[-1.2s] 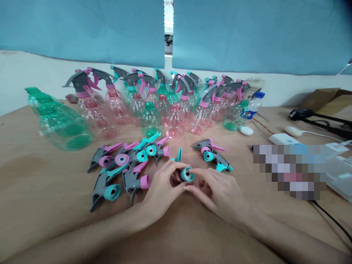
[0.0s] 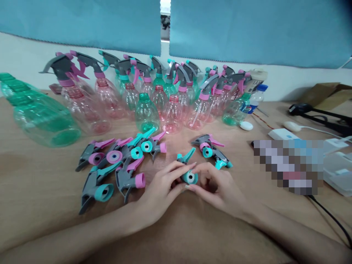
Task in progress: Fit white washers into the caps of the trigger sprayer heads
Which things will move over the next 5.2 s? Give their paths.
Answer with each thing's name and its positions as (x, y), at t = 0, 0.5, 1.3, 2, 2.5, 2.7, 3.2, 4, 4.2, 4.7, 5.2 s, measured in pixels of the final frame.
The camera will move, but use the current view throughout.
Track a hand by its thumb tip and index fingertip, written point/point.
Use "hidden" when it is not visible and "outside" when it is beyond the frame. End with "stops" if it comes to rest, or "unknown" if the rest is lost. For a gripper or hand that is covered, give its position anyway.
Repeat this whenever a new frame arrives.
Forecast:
white washer: (190, 177) (191, 179) (197, 179) (198, 171) (201, 169) (194, 177) stops
left hand: (188, 183)/(201, 166) (188, 184)/(200, 177) (192, 183)/(198, 177) (190, 184)/(197, 172) (190, 185)/(197, 174) (190, 186)/(198, 173) (191, 188)/(198, 175) (190, 188)/(200, 176) (189, 187)/(200, 176) (188, 184)/(198, 174) (187, 184)/(197, 174)
right hand: (192, 188)/(191, 177) (189, 190)/(186, 178) (192, 184)/(200, 186) (196, 175)/(193, 168) (202, 168)/(197, 184) (196, 176)/(191, 175) (205, 168)/(204, 162) (201, 184)/(195, 166) (202, 186)/(193, 168) (201, 185)/(190, 169) (195, 183)/(189, 163)

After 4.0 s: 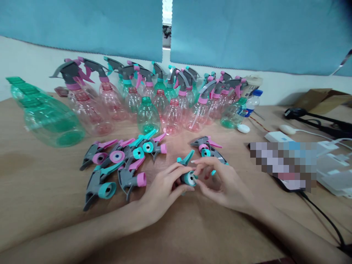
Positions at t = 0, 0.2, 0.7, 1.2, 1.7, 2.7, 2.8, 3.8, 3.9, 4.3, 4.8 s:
grey and teal trigger sprayer head: (186, 175) (186, 175) (185, 174) (184, 174) (187, 173) (185, 176) (185, 178) (90, 177) (90, 178) (103, 165) (103, 165)
left hand: (189, 186)/(198, 174) (188, 185)/(198, 174) (188, 183)/(197, 172) (186, 182)/(196, 173) (190, 185)/(196, 172) (192, 186)/(197, 171) (192, 188)/(197, 172) (109, 184)/(119, 171) (111, 183)/(120, 170) (179, 161)/(188, 161) (202, 152)/(206, 154)
right hand: (200, 182)/(194, 165) (200, 184)/(192, 167) (199, 183)/(189, 168) (194, 181)/(188, 162) (199, 177)/(199, 163) (197, 183)/(196, 171) (200, 184)/(199, 170) (196, 175)/(194, 174) (195, 175)/(194, 176) (198, 182)/(203, 192) (211, 149)/(209, 154)

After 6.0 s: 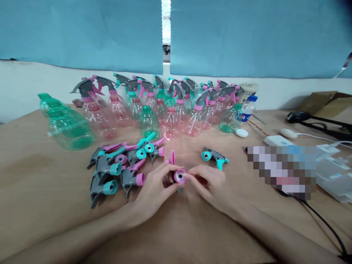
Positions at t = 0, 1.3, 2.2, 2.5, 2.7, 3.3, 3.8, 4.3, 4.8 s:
white washer: (180, 176) (183, 182) hidden hidden hidden (201, 160) (191, 168) (185, 179) (183, 184)
left hand: (183, 182)/(183, 174) (186, 188)/(187, 181) (188, 190)/(189, 185) (189, 190)/(190, 184) (188, 188)/(189, 182) (182, 189)/(185, 180) (184, 190)/(186, 179) stops
right hand: (188, 176)/(187, 178) (185, 185)/(184, 183) (180, 193)/(187, 192) (180, 190)/(195, 198) (183, 186)/(196, 195) (198, 164)/(207, 166) (193, 170)/(190, 172) (185, 182)/(188, 182) (186, 181)/(180, 181)

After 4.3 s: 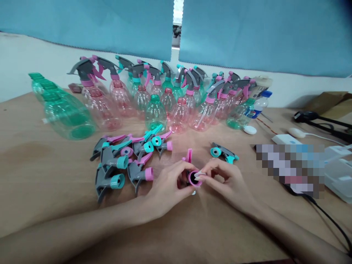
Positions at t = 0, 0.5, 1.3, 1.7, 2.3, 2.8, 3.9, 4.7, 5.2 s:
grey and pink trigger sprayer head: (192, 175) (192, 175) (192, 175) (190, 173) (189, 173) (188, 174) (195, 173) (192, 172) (181, 175)
left hand: (196, 186)/(198, 176) (195, 187)/(198, 177) (195, 186)/(198, 176) (196, 183)/(203, 170) (193, 181)/(203, 167) (194, 183)/(204, 171) (199, 184)/(207, 167) (197, 183)/(201, 168) (185, 181)/(195, 170)
right hand: (199, 178)/(200, 178) (200, 178)/(193, 176) (203, 180)/(201, 180) (203, 181)/(198, 176) (199, 181)/(194, 174) (198, 179)/(196, 176) (200, 186)/(197, 178) (202, 174)/(195, 174) (214, 168)/(209, 171)

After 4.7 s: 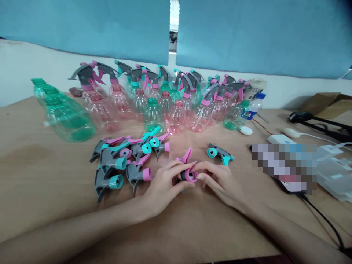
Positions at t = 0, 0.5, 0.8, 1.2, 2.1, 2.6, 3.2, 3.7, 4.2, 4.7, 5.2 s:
grey and pink trigger sprayer head: (188, 172) (177, 172) (156, 156) (156, 164) (157, 156) stops
grey and teal trigger sprayer head: (220, 153) (220, 153) (220, 153) (220, 153) (217, 150) (195, 156) (197, 168) (192, 172) (193, 171) (189, 169) (190, 169)
left hand: (193, 183)/(198, 168) (181, 181)/(191, 170) (159, 164)/(169, 158) (166, 176)/(167, 170) (219, 151)/(214, 146) (201, 163)/(202, 149) (196, 175)/(204, 166) (186, 166)/(189, 166) (198, 180)/(199, 173) (193, 177)/(191, 168) (196, 178)/(191, 169)
right hand: (198, 174)/(192, 174) (209, 168)/(205, 171) (204, 165)/(201, 174) (201, 166)/(198, 177) (233, 140)/(230, 141) (209, 161)/(203, 148) (196, 181)/(196, 159) (191, 186)/(192, 172) (189, 181)/(197, 175) (189, 177)/(189, 167) (195, 176)/(198, 160)

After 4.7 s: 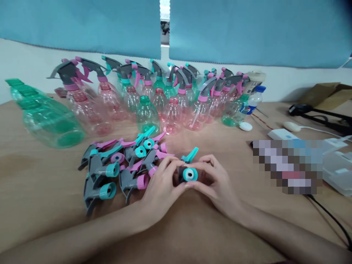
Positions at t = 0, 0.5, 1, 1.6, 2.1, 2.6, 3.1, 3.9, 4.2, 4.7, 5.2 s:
left hand: (192, 181)/(189, 171) (196, 182)/(189, 173) (192, 183)/(188, 177) (181, 186)/(189, 179) (183, 183)/(185, 181) (184, 185)/(187, 181) (187, 181)/(185, 178) (189, 182)/(189, 179) (190, 183)/(189, 179) (188, 184)/(191, 183) (194, 186)/(193, 184)
right hand: (188, 182)/(187, 171) (194, 181)/(196, 163) (189, 188)/(189, 176) (186, 190)/(189, 177) (189, 187)/(188, 175) (190, 187)/(189, 179) (192, 184)/(191, 174) (190, 185)/(187, 176) (190, 188)/(190, 178) (189, 191)/(190, 183) (187, 190)/(196, 193)

